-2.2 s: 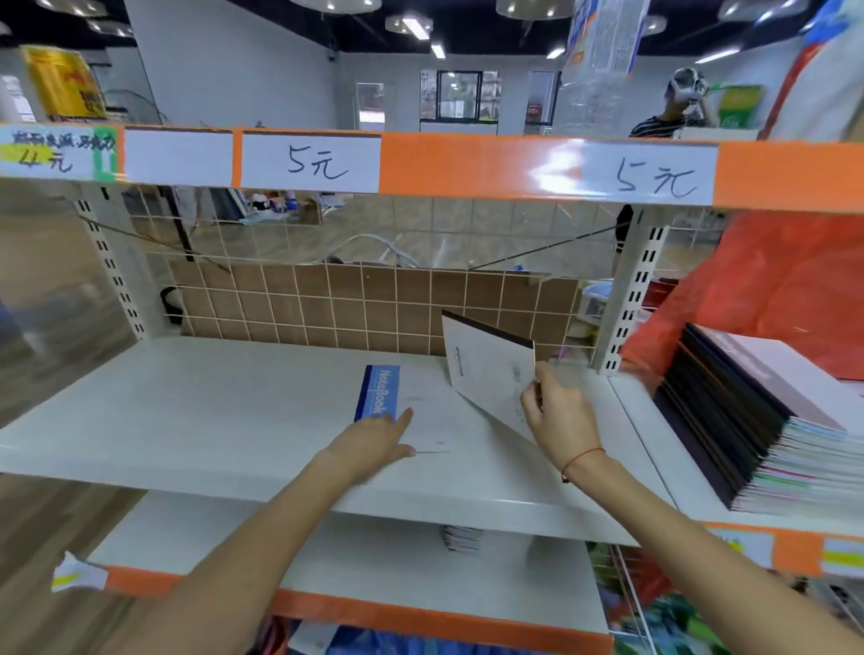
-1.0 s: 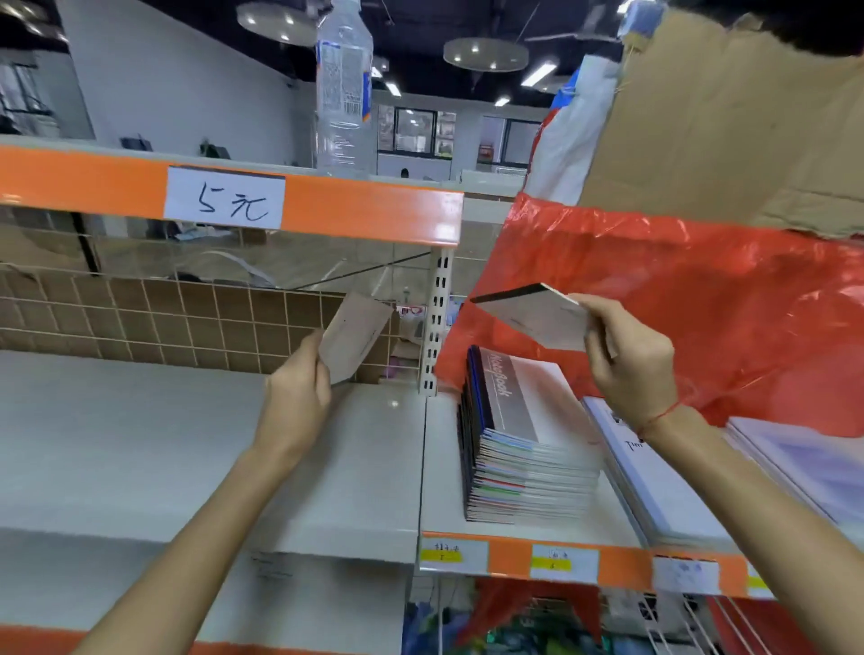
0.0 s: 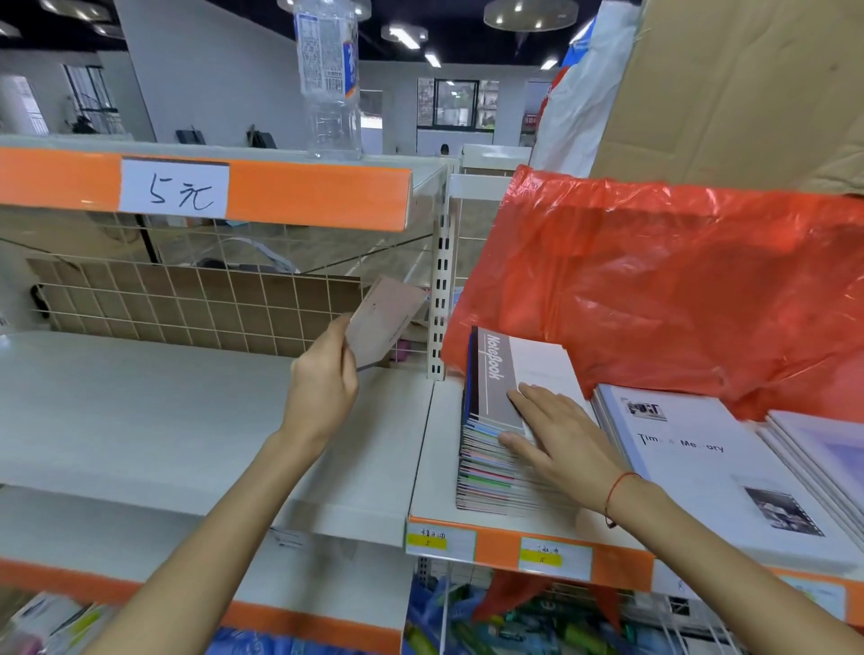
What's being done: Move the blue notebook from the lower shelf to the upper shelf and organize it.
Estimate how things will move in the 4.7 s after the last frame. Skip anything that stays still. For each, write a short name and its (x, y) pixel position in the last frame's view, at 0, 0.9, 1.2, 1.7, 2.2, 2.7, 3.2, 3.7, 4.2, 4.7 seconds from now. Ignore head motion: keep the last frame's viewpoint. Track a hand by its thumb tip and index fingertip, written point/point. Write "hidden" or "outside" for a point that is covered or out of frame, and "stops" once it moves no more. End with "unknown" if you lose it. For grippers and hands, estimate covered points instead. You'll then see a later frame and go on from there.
blue and white notebook: (383, 321) (493, 303) (540, 383) (532, 385) stops
left hand: (339, 346)/(348, 318) (442, 331)/(481, 314) (509, 437)/(547, 416) (527, 430)/(562, 397) (526, 430)/(500, 381) (496, 428)/(479, 417) (489, 435)/(478, 415) (490, 432)/(478, 414) (469, 478)/(474, 453) (470, 478)/(476, 452)
right hand: (510, 435)/(506, 386) (585, 387)/(584, 373) (644, 406)/(640, 404) (619, 417)/(612, 413) (614, 461)/(578, 430) (589, 458)/(613, 463) (590, 458)/(617, 462) (586, 458)/(618, 465) (574, 501)/(597, 511) (575, 497)/(594, 511)

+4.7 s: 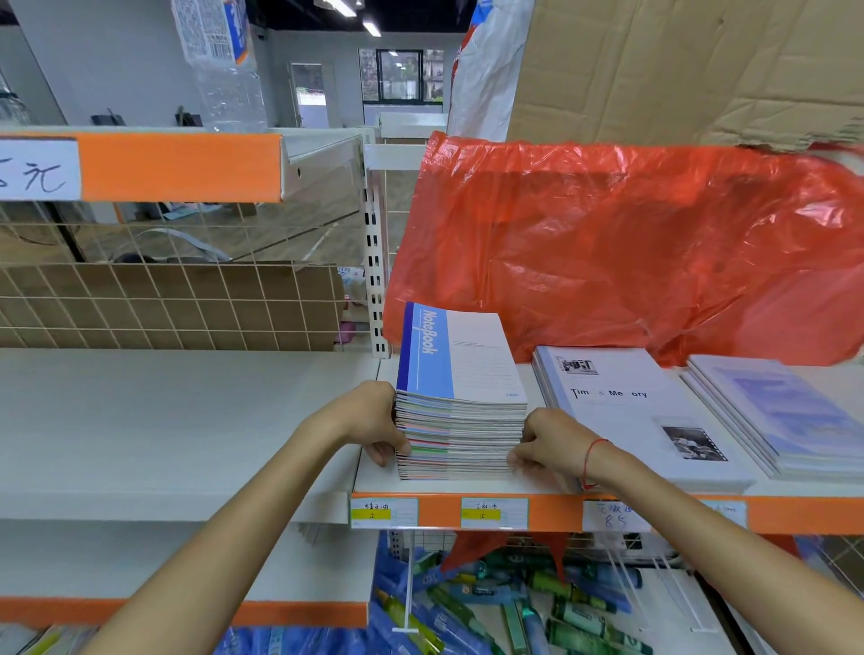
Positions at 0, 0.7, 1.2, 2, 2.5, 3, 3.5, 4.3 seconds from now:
left hand: (408, 448)/(414, 423) (405, 447)/(416, 421) (404, 477)/(409, 452) (407, 470)/(413, 454) (420, 460)/(408, 463) (420, 461)/(414, 454) (407, 468)/(407, 459) (408, 469)/(408, 458)
right hand: (509, 454)/(526, 465) (509, 453)/(524, 460) (536, 468)/(521, 469) (517, 467)/(527, 474) (504, 462)/(527, 475) (505, 460)/(528, 472) (519, 470)/(529, 473) (505, 473)/(530, 472)

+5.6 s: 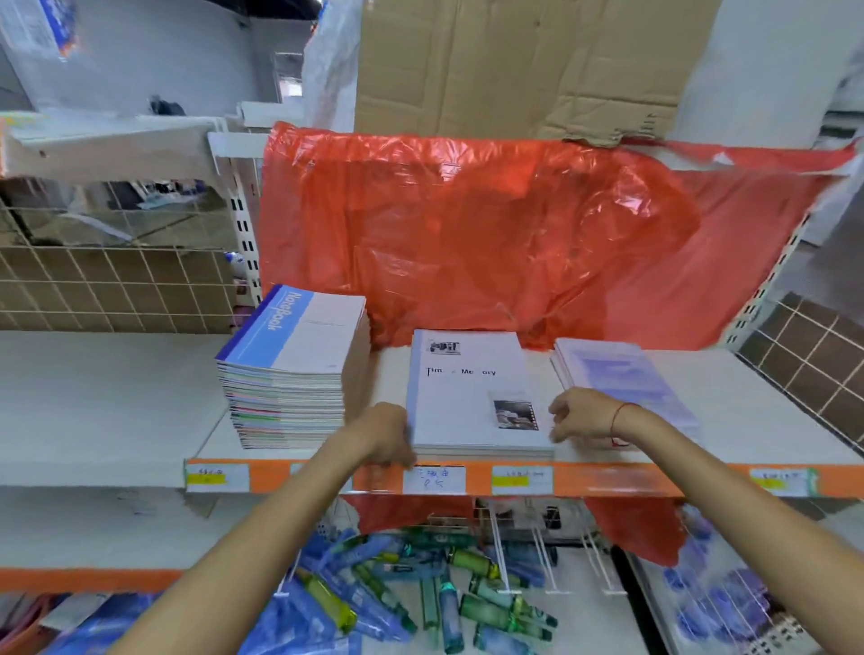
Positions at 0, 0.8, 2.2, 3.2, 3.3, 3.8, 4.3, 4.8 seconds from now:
left hand: (415, 462)/(398, 455) (409, 461)/(401, 454) (402, 461)/(397, 454) (393, 424)/(398, 432) (412, 399)/(416, 400) (577, 428)/(563, 418) (606, 450)/(586, 434) (602, 445)/(589, 447)
right hand: (547, 437)/(564, 416) (557, 455)/(567, 435) (558, 452)/(571, 447) (584, 424)/(567, 437) (596, 415)/(580, 425) (698, 399)/(689, 382) (679, 459)/(716, 434) (683, 447)/(717, 430)

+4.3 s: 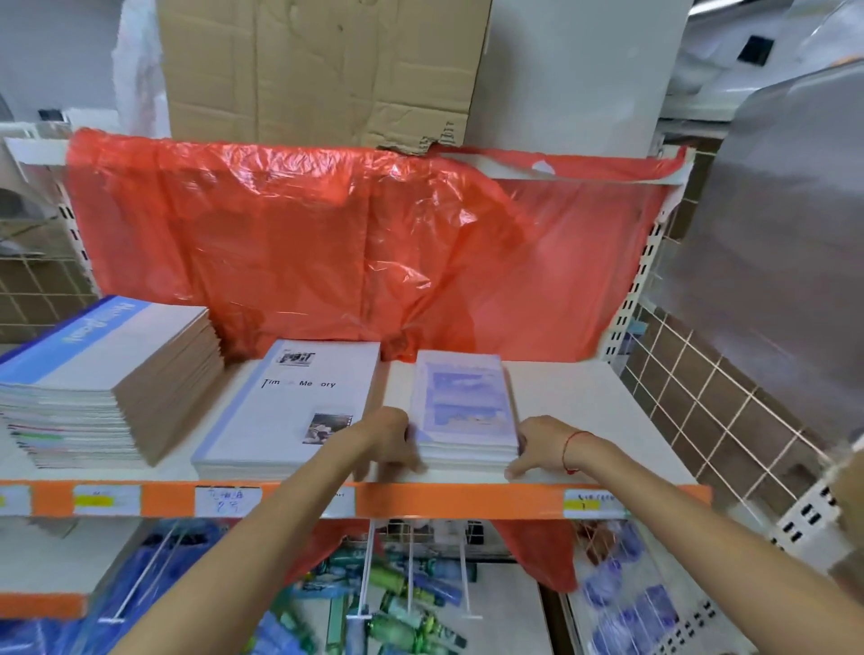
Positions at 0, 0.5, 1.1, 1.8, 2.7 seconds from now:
left hand: (425, 469)/(400, 452) (423, 463)/(401, 465) (404, 467)/(393, 463) (426, 466)/(404, 461) (438, 467)/(403, 470)
right hand: (503, 478)/(533, 452) (511, 464)/(533, 447) (518, 464)/(534, 453) (513, 465)/(533, 452) (498, 468)/(529, 455)

